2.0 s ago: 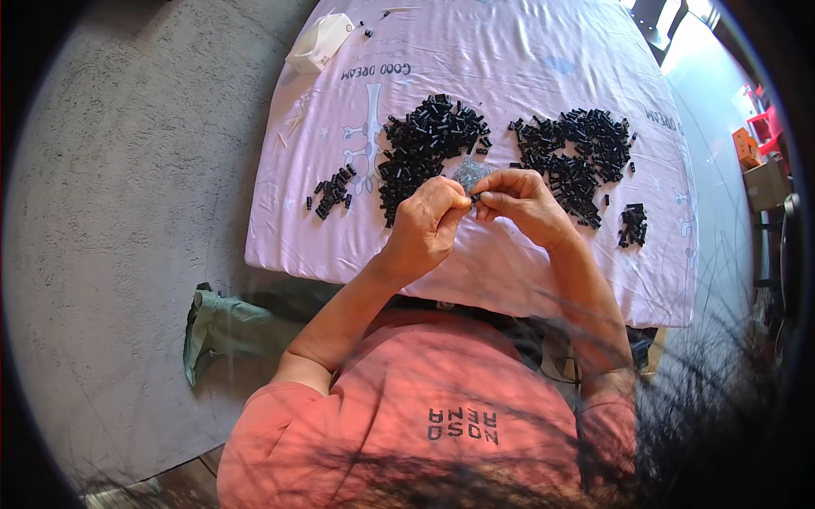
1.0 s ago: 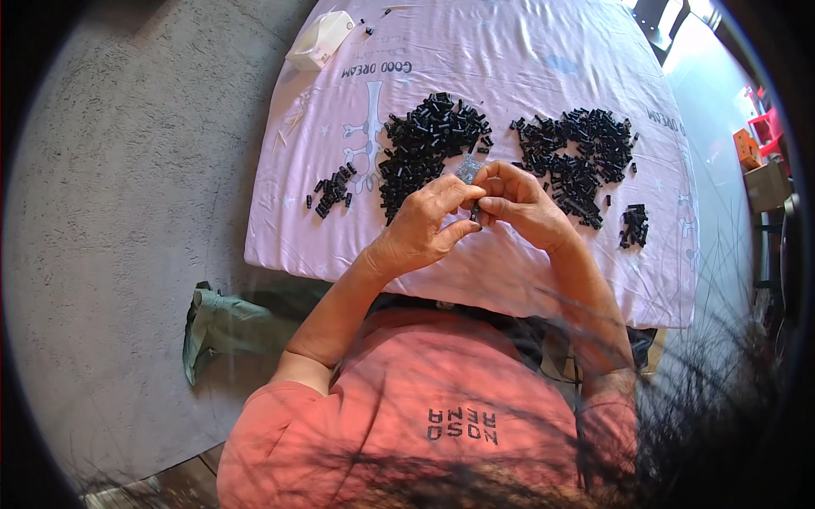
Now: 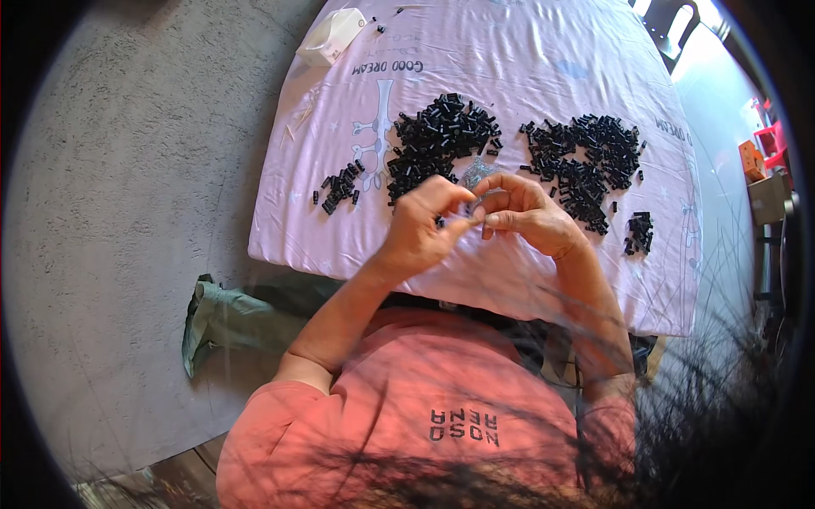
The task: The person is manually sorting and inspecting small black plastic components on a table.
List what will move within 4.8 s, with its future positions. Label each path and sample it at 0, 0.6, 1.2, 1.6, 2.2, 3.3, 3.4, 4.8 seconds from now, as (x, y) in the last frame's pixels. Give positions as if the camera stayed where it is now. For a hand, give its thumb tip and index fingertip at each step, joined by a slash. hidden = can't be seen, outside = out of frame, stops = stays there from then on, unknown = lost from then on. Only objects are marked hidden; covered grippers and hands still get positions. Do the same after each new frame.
small black plastic component: hidden hidden (427, 181) (487, 198) (496, 182) (496, 183) (496, 183) (489, 189)
left hand: (464, 216)/(466, 196) (389, 179)/(389, 162) (423, 191)/(431, 166) (469, 201)/(480, 179) (440, 199)/(443, 193) (456, 198)/(458, 195) (457, 198)/(459, 195) (469, 202)/(464, 197)
right hand: (487, 215)/(479, 197) (510, 179)/(499, 170) (495, 188)/(489, 181) (490, 194)/(487, 184) (502, 179)/(496, 173) (502, 180)/(494, 176) (502, 180)/(494, 176) (495, 189)/(488, 184)

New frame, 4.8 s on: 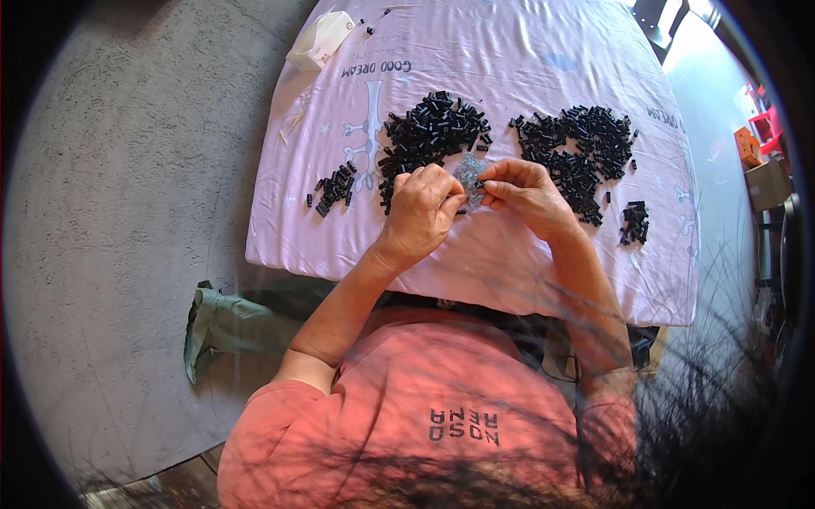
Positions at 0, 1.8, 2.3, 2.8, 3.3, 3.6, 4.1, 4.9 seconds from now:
small black plastic component: (480, 185) (478, 195) (476, 208) (476, 210) (352, 164) (347, 166) hidden hidden
left hand: (461, 198)/(455, 194) (467, 205)/(466, 202) (476, 223)/(478, 197) (478, 222)/(479, 203) (358, 169)/(354, 155) (352, 168)/(349, 154) (391, 168)/(391, 161) (454, 198)/(454, 190)
right hand: (486, 184)/(479, 180) (483, 193)/(475, 191) (482, 197)/(471, 181) (480, 209)/(470, 182) (492, 179)/(481, 164) (494, 177)/(483, 163) (491, 180)/(482, 167) (480, 195)/(473, 183)

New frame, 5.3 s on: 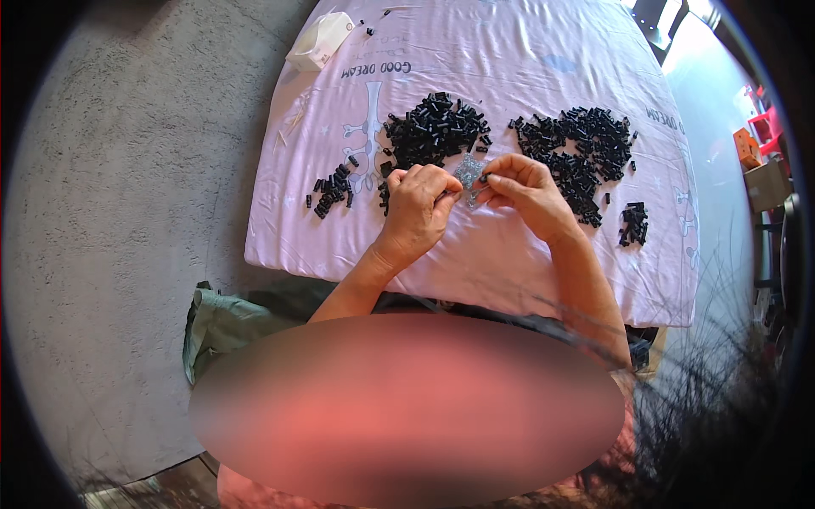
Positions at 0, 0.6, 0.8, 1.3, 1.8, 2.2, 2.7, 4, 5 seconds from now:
small black plastic component: (484, 178) (492, 169) (489, 173) (479, 183) (476, 189) (475, 191) (472, 197) (477, 190) (474, 197)
left hand: (455, 198)/(456, 194) (459, 209)/(464, 205) (458, 208)/(462, 203) (455, 200)/(453, 191) (460, 199)/(459, 188) (460, 199)/(461, 181) (465, 204)/(463, 187) (449, 202)/(446, 195) (467, 211)/(463, 202)
right hand: (490, 178)/(483, 173) (496, 170)/(486, 160) (491, 178)/(482, 166) (483, 189)/(472, 182) (481, 189)/(477, 188) (481, 188)/(474, 189) (478, 193)/(471, 194) (483, 190)/(478, 185) (479, 197)/(472, 192)

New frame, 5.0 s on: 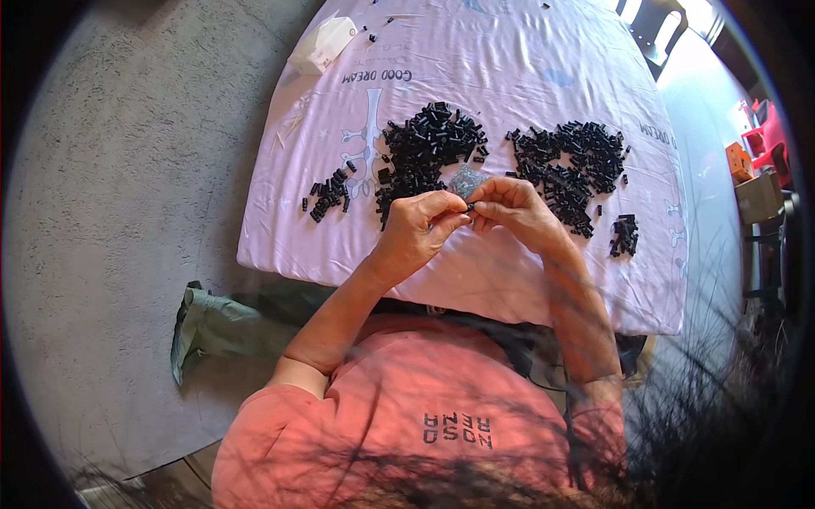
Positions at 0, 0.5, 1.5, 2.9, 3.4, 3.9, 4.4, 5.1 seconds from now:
small black plastic component: (471, 206) (472, 205) (471, 214) (472, 221) (347, 171) hidden hidden hidden
left hand: (464, 220)/(460, 210) (458, 215)/(460, 208) (462, 224)/(463, 213) (471, 232)/(471, 214) (350, 175)/(349, 159) (343, 182)/(342, 173) (386, 185)/(389, 178) (407, 186)/(407, 179)

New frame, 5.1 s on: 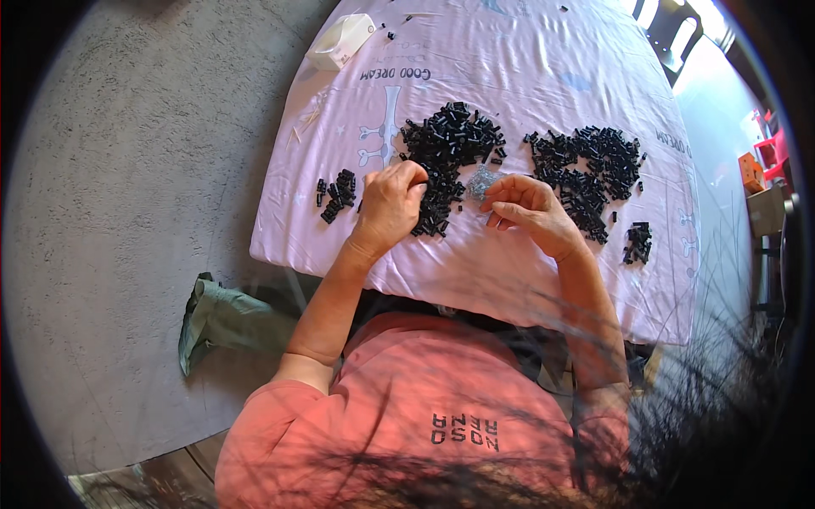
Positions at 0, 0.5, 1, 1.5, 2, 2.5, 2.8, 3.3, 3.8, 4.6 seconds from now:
small black plastic piece: hidden hidden hidden (468, 209) (478, 230) (478, 230) (478, 230) (478, 230) (478, 232) (481, 213)
left hand: (423, 185)/(423, 178) (455, 194)/(459, 187) (448, 204)/(450, 202) (460, 216)/(462, 210) (470, 222)/(473, 219) (473, 218)/(476, 213) (470, 210)/(473, 205) (481, 210)/(475, 203) (466, 235)/(471, 230) (477, 219)/(475, 211)
right hand: (494, 207)/(487, 196) (493, 202)/(487, 193) (502, 192)/(493, 185) (497, 198)/(488, 190) (504, 186)/(495, 181) (502, 188)/(496, 184) (501, 191)/(494, 187) (493, 202)/(485, 201) (499, 196)/(491, 195) (495, 201)/(488, 202)

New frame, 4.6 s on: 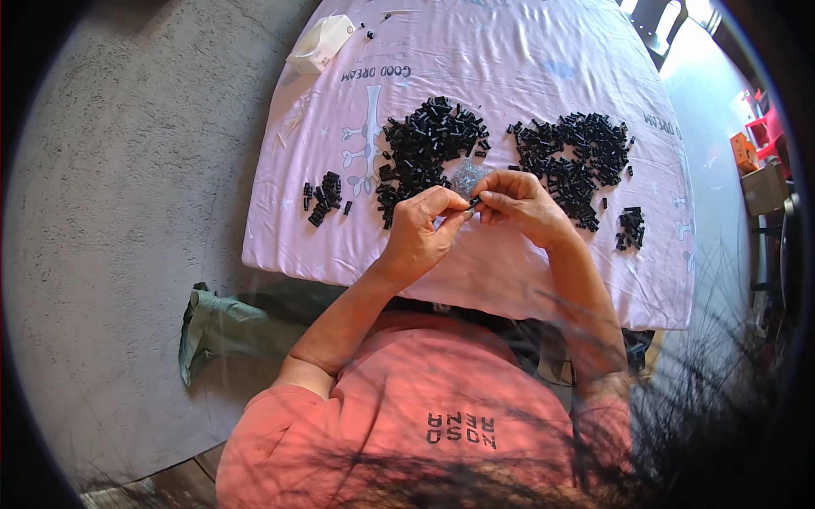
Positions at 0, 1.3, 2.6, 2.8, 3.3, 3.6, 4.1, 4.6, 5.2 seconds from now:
small black plastic component: (475, 201) (471, 216) (347, 192) (341, 193) hidden hidden hidden hidden hidden
left hand: (464, 214)/(461, 206) (468, 230)/(475, 204) (361, 192)/(354, 180) (348, 195)/(340, 181) (382, 174)/(383, 160) (386, 158)/(385, 147) (386, 163)/(385, 161) (393, 170)/(389, 164) (459, 202)/(453, 191)
right hand: (481, 194)/(474, 195) (477, 210)/(468, 195) (484, 197)/(478, 188) (485, 196)/(480, 188) (485, 194)/(478, 186) (485, 193)/(478, 184) (484, 194)/(478, 186) (488, 191)/(480, 184) (479, 200)/(472, 193)

